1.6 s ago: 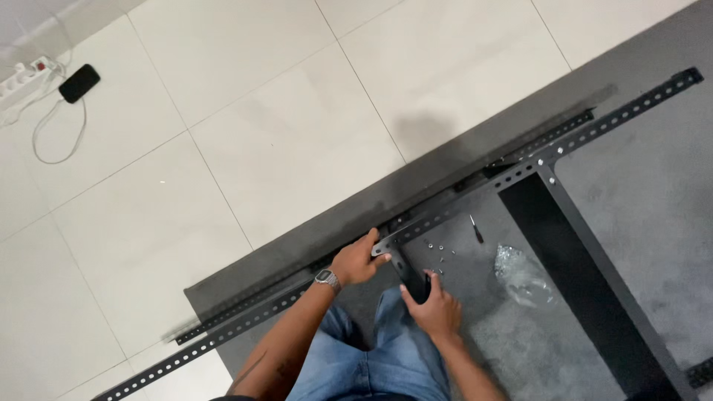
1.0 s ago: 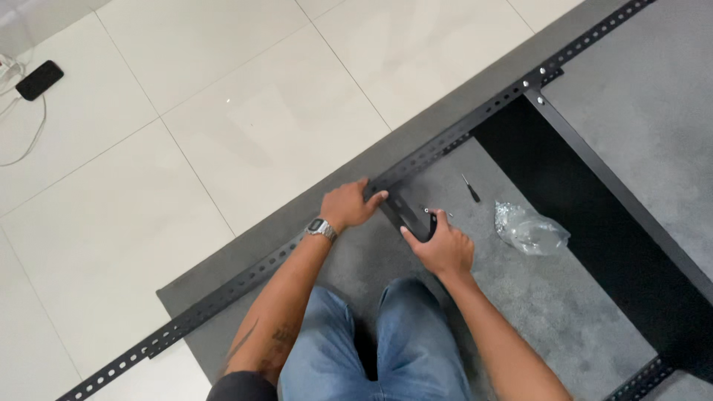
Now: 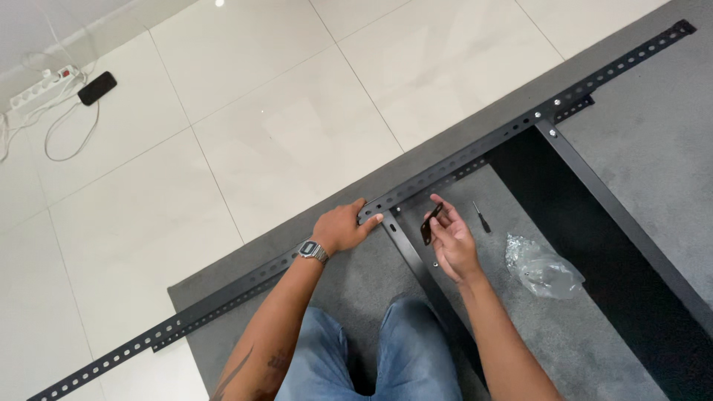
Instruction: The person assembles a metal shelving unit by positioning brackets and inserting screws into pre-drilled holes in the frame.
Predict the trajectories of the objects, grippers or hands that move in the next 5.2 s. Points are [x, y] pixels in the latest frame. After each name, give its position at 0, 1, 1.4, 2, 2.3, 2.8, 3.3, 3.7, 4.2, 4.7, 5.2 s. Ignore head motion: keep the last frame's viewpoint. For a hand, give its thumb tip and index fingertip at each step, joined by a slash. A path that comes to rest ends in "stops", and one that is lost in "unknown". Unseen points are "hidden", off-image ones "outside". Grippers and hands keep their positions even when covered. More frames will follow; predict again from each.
black corner bracket: [429, 223] [471, 281] [447, 256] [424, 223] [428, 224] [425, 219] stops
left hand: [382, 218]/[364, 216] [391, 211]/[374, 201] [388, 216]/[370, 211] [383, 217]/[366, 216] [383, 214]/[366, 213] [385, 216]/[367, 214] [385, 216]/[369, 216] [387, 217]/[369, 212] [386, 218]/[367, 217] [386, 216]/[369, 217] [387, 218]/[369, 211]
right hand: [430, 220]/[435, 195] [479, 286]/[488, 276] [455, 258]/[461, 249] [432, 222]/[433, 213] [436, 224]/[439, 214] [432, 220]/[435, 210] [424, 219]/[427, 209] stops

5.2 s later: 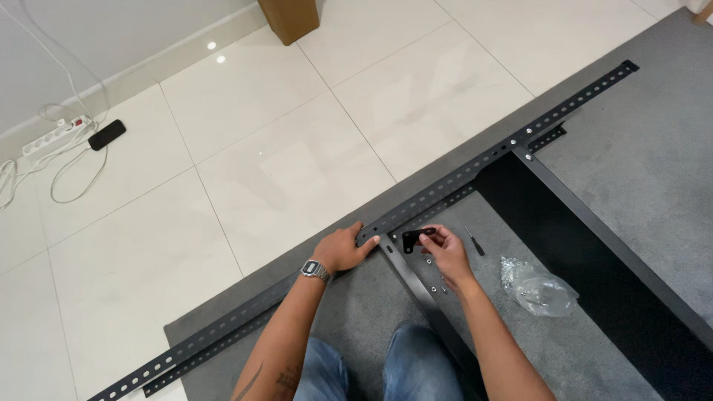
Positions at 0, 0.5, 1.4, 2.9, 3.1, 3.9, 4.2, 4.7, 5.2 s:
right hand: [419, 238]/[421, 228] [420, 237]/[421, 226] [420, 234]/[420, 228] [383, 233]/[385, 230] [383, 234]/[384, 231] [388, 237]/[384, 234] [391, 234]/[389, 233] [389, 236]/[386, 234] [380, 235]/[384, 237]

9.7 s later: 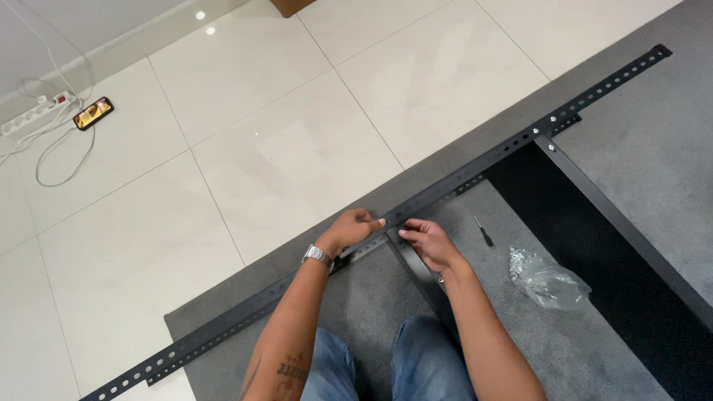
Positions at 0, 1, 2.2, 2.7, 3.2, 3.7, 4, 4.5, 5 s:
left hand: [385, 221]/[375, 229] [385, 224]/[388, 215] [385, 226]/[386, 216] [375, 226]/[380, 216] [382, 229]/[382, 216] stops
right hand: [399, 235]/[398, 227] [385, 228]/[389, 226] [395, 229]/[400, 229] [394, 227]/[396, 230] [393, 230]/[396, 230] [396, 233]/[395, 234] [398, 232]/[395, 231] [396, 227]/[391, 229] [392, 233]/[392, 229]

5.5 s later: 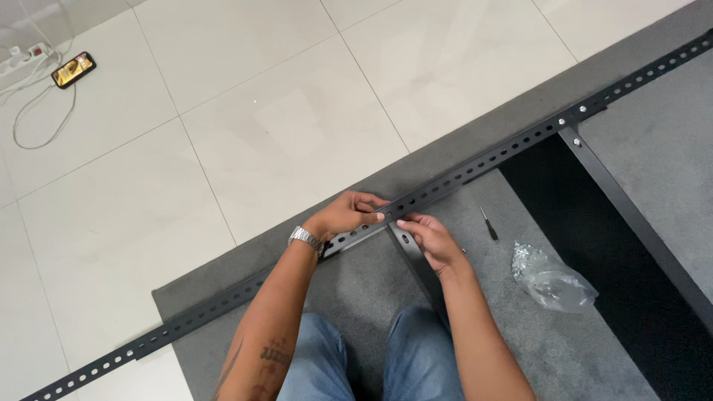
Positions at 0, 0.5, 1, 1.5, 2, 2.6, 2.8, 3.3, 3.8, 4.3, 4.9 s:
left hand: [384, 217]/[387, 207] [385, 217]/[387, 207] [384, 218]/[387, 207] [382, 218]/[386, 208] [382, 217]/[385, 208] [384, 216]/[386, 209] [383, 215]/[386, 209] [383, 213]/[384, 207] [385, 213]/[386, 207] [382, 258]/[376, 271] [393, 265]/[380, 277]
right hand: [399, 225]/[399, 224] [416, 190]/[411, 207] [410, 197]/[402, 209] [401, 205]/[402, 214] [399, 216]/[402, 208] [395, 220]/[399, 214] [396, 221]/[399, 215] [387, 215]/[394, 215] [388, 217]/[391, 213] [390, 217]/[396, 213] [390, 214]/[401, 217]

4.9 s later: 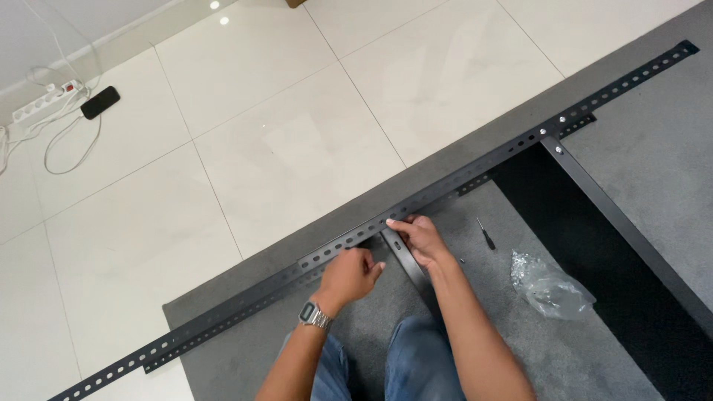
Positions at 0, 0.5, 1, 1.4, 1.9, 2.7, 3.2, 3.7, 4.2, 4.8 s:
left hand: [383, 267]/[371, 279] [410, 211]/[421, 207] [375, 249]/[390, 230] [385, 247]/[376, 231] [377, 252]/[366, 248] [403, 227]/[425, 237] [409, 228]/[425, 232] [425, 239]/[432, 238] [393, 266]/[419, 250] [407, 242]/[396, 241]
right hand: [380, 220]/[392, 222] [381, 217]/[394, 221] [363, 230]/[378, 227] [370, 240]/[368, 232] [433, 277]/[438, 275] [388, 241]/[391, 261] [391, 250]/[390, 261] [398, 245]/[395, 246] [398, 242]/[400, 240] [376, 216]/[383, 222]

